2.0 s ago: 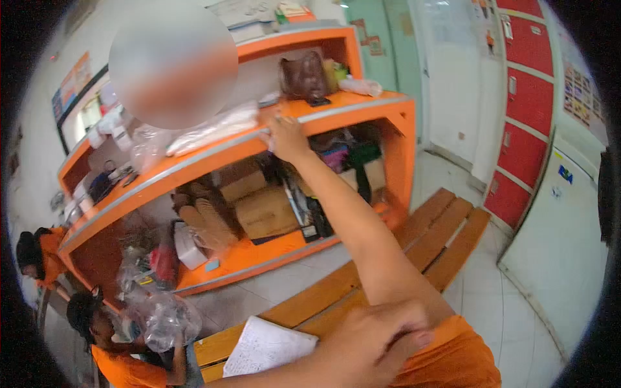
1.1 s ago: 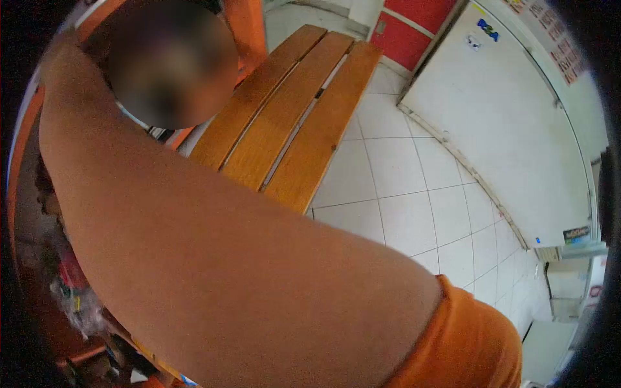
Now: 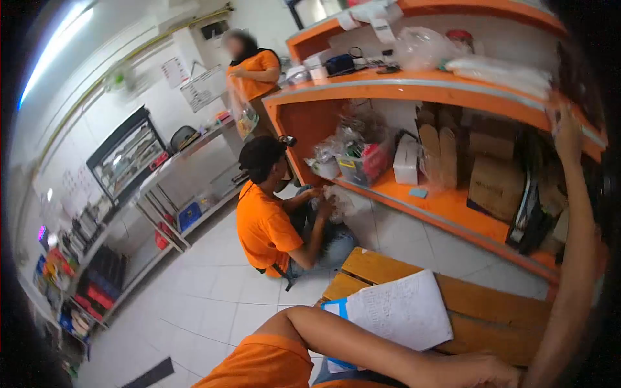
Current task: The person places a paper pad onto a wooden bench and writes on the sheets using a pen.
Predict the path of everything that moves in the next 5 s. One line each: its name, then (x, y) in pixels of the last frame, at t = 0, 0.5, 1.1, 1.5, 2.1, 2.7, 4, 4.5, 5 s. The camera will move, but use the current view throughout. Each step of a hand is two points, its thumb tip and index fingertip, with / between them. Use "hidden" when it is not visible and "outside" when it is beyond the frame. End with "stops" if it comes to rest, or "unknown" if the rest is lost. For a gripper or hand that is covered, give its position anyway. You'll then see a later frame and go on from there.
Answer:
ballpoint pen: hidden hidden hidden hidden (423, 267) (422, 268) (402, 269) (401, 269) (412, 254)
left hand: outside outside outside (452, 263)/(469, 246) (401, 229)/(398, 226) (402, 256)/(391, 257) (388, 247)/(387, 249) (389, 251)/(388, 253) (391, 254)/(390, 253)
right hand: (554, 111)/(561, 99) (561, 115)/(565, 103) (552, 107)/(561, 110) (556, 106)/(553, 91) (414, 266)/(423, 268) (413, 265)/(428, 275) (390, 270)/(400, 282) (394, 261)/(396, 278) (408, 242)/(400, 254)

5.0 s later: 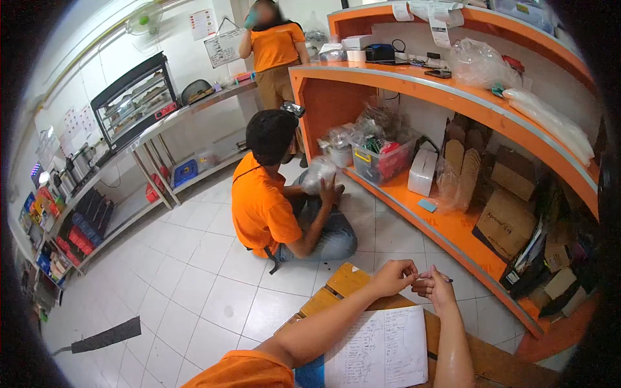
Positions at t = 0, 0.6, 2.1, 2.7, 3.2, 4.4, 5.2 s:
left hand: (417, 277)/(414, 275) (418, 281)/(416, 276) (412, 277)/(416, 261) (414, 281)/(418, 264) (414, 281)/(418, 265) (411, 282)/(417, 272) (410, 281)/(412, 277)
right hand: (434, 266)/(421, 276) (435, 266)/(428, 274) (422, 273)/(424, 276) (424, 273)/(427, 276) (424, 274)/(427, 277) (434, 271)/(431, 277) (434, 264)/(434, 269)

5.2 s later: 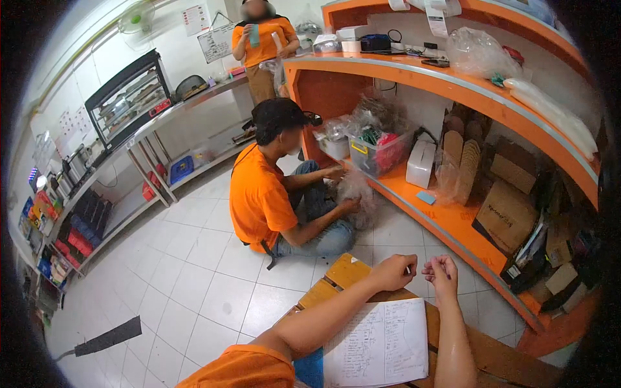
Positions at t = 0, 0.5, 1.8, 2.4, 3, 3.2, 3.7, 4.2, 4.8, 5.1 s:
left hand: (410, 275)/(412, 272) (411, 278)/(415, 275) (415, 280)/(416, 277) (415, 282)/(418, 277) (416, 283)/(417, 279) (416, 283)/(416, 278) (417, 284)/(418, 280) (417, 287)/(415, 280) (420, 291)/(417, 283) (420, 291)/(414, 285)
right hand: (435, 258)/(435, 263) (427, 266)/(430, 264) (424, 264)/(426, 267) (424, 264)/(427, 267) (420, 267)/(422, 269) stops

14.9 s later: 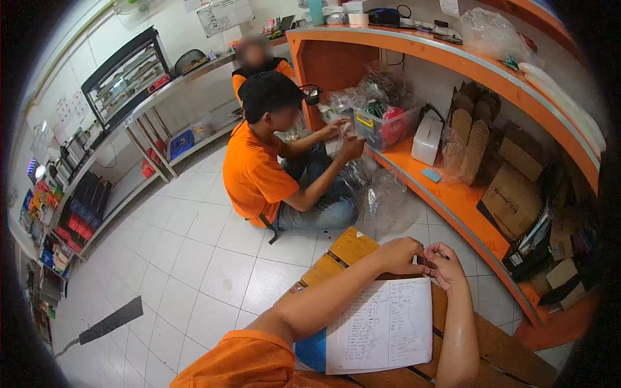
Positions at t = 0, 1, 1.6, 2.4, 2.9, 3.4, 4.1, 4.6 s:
handwritten paper pad with blue cover: (373, 327) (373, 327) (373, 319) (374, 317) (372, 315) (394, 312) (365, 319) (375, 322)
ballpoint pen: (440, 255) (440, 254) (442, 252) (427, 307) (421, 315) (412, 333) (396, 359) (442, 300)
left hand: (425, 273)/(422, 262) (420, 253)/(417, 251) (340, 184)/(346, 191) (377, 195)/(381, 200) (379, 195)/(382, 198) (379, 195)/(385, 199) (399, 217)/(416, 243) (407, 279)/(408, 265)
right hand: (426, 249)/(429, 251) (430, 245)/(435, 249) (410, 290)/(425, 255) (389, 333)/(407, 319) (392, 336)/(410, 315) (467, 315)/(476, 306) (382, 358)/(387, 353) (440, 298)/(441, 294)

